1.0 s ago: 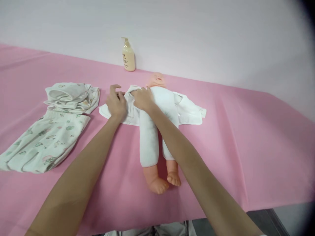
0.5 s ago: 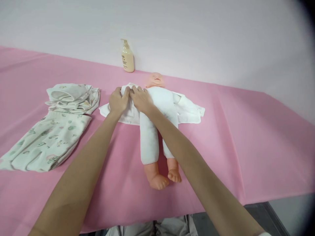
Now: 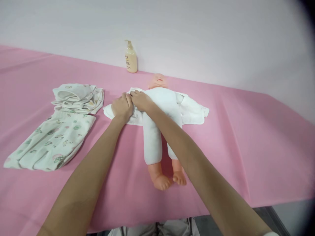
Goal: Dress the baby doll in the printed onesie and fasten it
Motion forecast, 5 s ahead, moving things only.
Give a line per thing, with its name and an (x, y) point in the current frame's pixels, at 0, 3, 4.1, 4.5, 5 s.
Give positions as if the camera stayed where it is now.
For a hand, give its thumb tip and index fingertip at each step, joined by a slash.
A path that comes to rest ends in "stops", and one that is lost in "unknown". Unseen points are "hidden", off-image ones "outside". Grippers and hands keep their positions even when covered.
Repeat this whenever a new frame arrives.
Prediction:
baby doll with white body: (162, 110) hidden (144, 76) (141, 80) (139, 90)
white baby shirt with green print: (184, 110) (190, 113) (178, 112) stops
right hand: (135, 100)/(129, 98) (183, 101)/(177, 102) (178, 96)/(172, 99) (145, 86)/(143, 86) (143, 94)/(141, 94)

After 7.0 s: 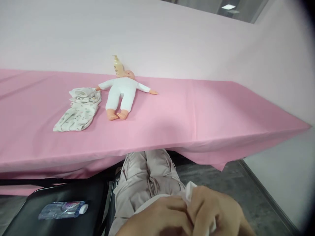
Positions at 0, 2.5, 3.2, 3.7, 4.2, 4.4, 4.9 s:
white baby shirt with green print: (190, 200) (154, 201) (150, 189) (161, 188) (166, 185) (167, 182) (159, 182)
left hand: outside (124, 215)/(127, 231) (120, 182)/(129, 176) (131, 194)/(130, 208) (146, 191)/(144, 203) (139, 195)/(147, 195) (134, 172)/(141, 170)
right hand: outside (190, 166)/(192, 175) (183, 175)/(169, 178) (190, 167)/(184, 171) (194, 168)/(187, 171) (197, 168)/(192, 169) (179, 162)/(195, 171)

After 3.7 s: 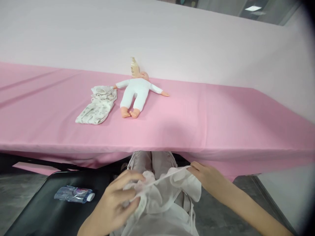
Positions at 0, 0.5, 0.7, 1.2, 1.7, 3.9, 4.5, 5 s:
white baby shirt with green print: (165, 190) (172, 188) (173, 185) (164, 181) (171, 185) (151, 194) (151, 182) (152, 208)
left hand: (138, 191)/(135, 204) (153, 190)/(149, 202) (146, 193)/(154, 195) (144, 169)/(150, 168) unknown
right hand: (197, 174)/(190, 176) (203, 175)/(195, 178) (207, 176)/(200, 176) (188, 167)/(204, 178) (212, 191)/(215, 207) (160, 193)/(156, 194) (168, 180)/(166, 180) (153, 222)/(156, 202)

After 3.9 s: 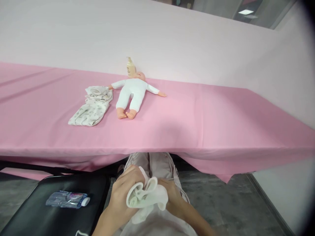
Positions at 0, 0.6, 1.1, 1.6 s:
white baby shirt with green print: (148, 197) (147, 184) (149, 213) (150, 212)
left hand: (145, 184)/(140, 195) (130, 173)/(130, 177) unknown
right hand: (157, 195)/(153, 197) (165, 182)/(163, 181) (149, 227)/(152, 206) (151, 203)/(146, 191)

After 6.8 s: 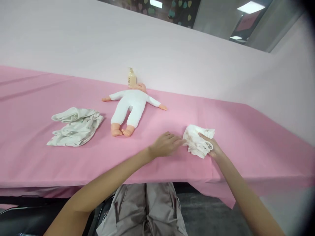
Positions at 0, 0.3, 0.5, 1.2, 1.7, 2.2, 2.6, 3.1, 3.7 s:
white onesie with yellow animal print: (198, 138) (200, 137) (198, 137) (198, 139) (205, 122) (138, 100) (135, 100) (145, 100) (144, 101)
folded white garment with pastel print: (198, 150) (202, 150) (200, 150) (202, 144) stops
left hand: (178, 145)/(183, 143) (169, 141)/(173, 138) (170, 143)/(174, 140) (169, 143)/(169, 143) (169, 125)/(173, 122) (138, 67)/(143, 73) (138, 70)/(139, 77) (134, 74)/(149, 81) (144, 64)/(149, 64)
right hand: (197, 134)/(196, 134) (200, 136)/(200, 136) (200, 134)/(198, 136) (200, 140)/(199, 136) (220, 104)/(216, 98) (143, 66)/(143, 67) (142, 72)/(145, 78) (151, 77)/(158, 83) (145, 74)/(147, 86)

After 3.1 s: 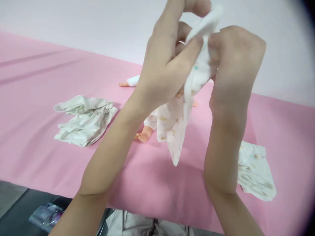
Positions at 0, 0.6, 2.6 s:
white onesie with yellow animal print: (183, 98) (185, 104) (183, 117)
left hand: (179, 30)/(201, 56) outside (147, 82)/(142, 92)
right hand: (210, 46)/(234, 60) (219, 24)/(211, 68) (239, 87)/(236, 89)

